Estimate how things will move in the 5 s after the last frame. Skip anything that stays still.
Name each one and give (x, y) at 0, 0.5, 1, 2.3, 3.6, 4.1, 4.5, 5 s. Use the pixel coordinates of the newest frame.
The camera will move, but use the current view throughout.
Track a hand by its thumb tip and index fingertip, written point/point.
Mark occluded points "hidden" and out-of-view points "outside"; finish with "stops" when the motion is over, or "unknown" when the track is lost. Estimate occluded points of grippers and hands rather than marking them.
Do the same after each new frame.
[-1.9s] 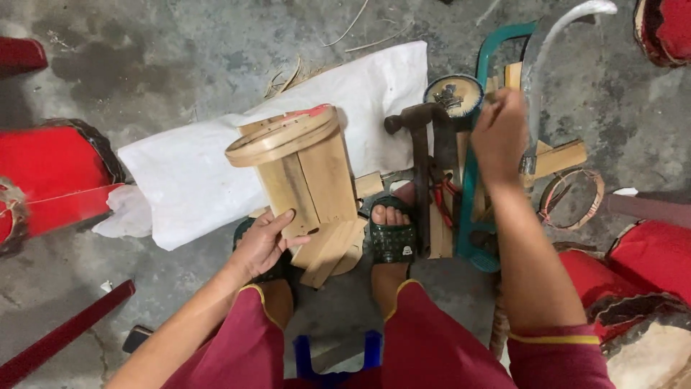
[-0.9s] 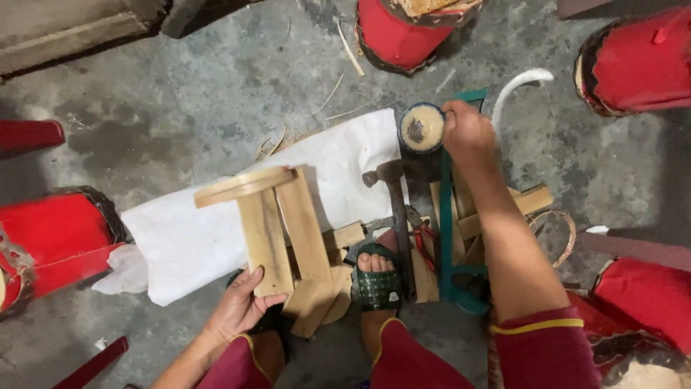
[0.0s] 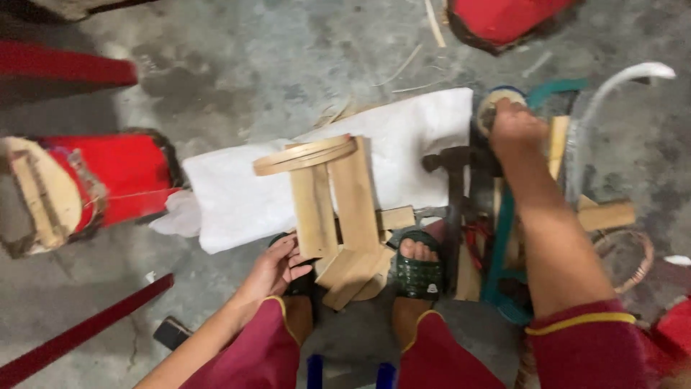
teal hacksaw: (507, 205) (507, 205) (507, 205) (507, 205) (535, 180) (602, 200) stops
long curved sickle with wrapped handle: (572, 189) (572, 189) (572, 189) (572, 189) (579, 203) (628, 229) stops
hammer: (456, 207) (456, 207) (456, 207) (456, 207) (456, 207) (456, 207) (470, 268) (471, 297)
left hand: (292, 240)/(303, 233) (277, 249)/(286, 243) (271, 246)/(281, 242) (274, 240)/(282, 233) (276, 234)/(284, 229) (280, 236)/(288, 231) (278, 236)/(286, 231) (276, 239)/(283, 234)
right hand: (508, 104)/(506, 111) (494, 112)/(500, 106) (494, 118)/(505, 111) (503, 129)/(511, 130) (513, 203)/(534, 199) (457, 203)/(478, 194) (463, 254)/(482, 233) (499, 199)/(500, 187)

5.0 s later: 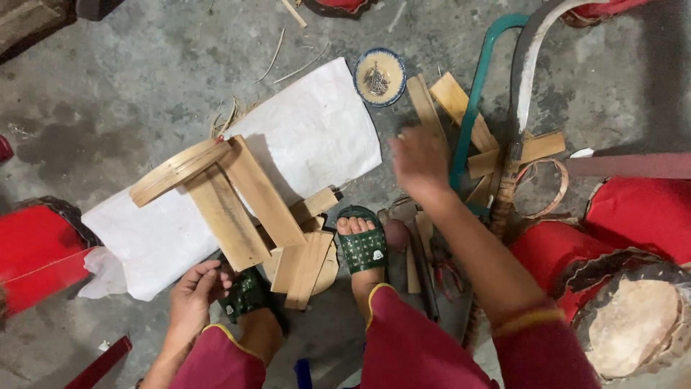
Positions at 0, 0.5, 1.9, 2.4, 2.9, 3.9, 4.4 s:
narrow brownish wooden slat: (426, 113) (443, 91) (436, 147) stops
left hand: (211, 273)/(219, 265) (207, 275)/(214, 266) (206, 262)/(211, 250) (213, 258)/(221, 247) (225, 255)/(231, 242) (225, 255)/(231, 242) (252, 251)/(255, 244)
right hand: (402, 157)/(397, 146) (421, 118)/(422, 106) (438, 74)/(440, 62) (441, 79)/(441, 84) (402, 100)/(403, 86) (407, 106)/(405, 103) (255, 254)/(241, 242)

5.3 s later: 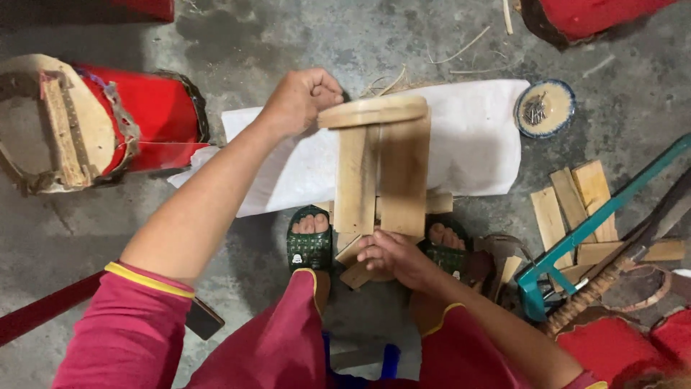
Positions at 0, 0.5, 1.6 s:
wooden hoop frame with two slats: (379, 160) (398, 153) (403, 140)
left hand: (337, 95)/(337, 98) (337, 142)/(334, 129) (344, 153)/(342, 148)
right hand: (378, 233)/(367, 241) (429, 206)/(427, 196) (446, 195)/(445, 175)

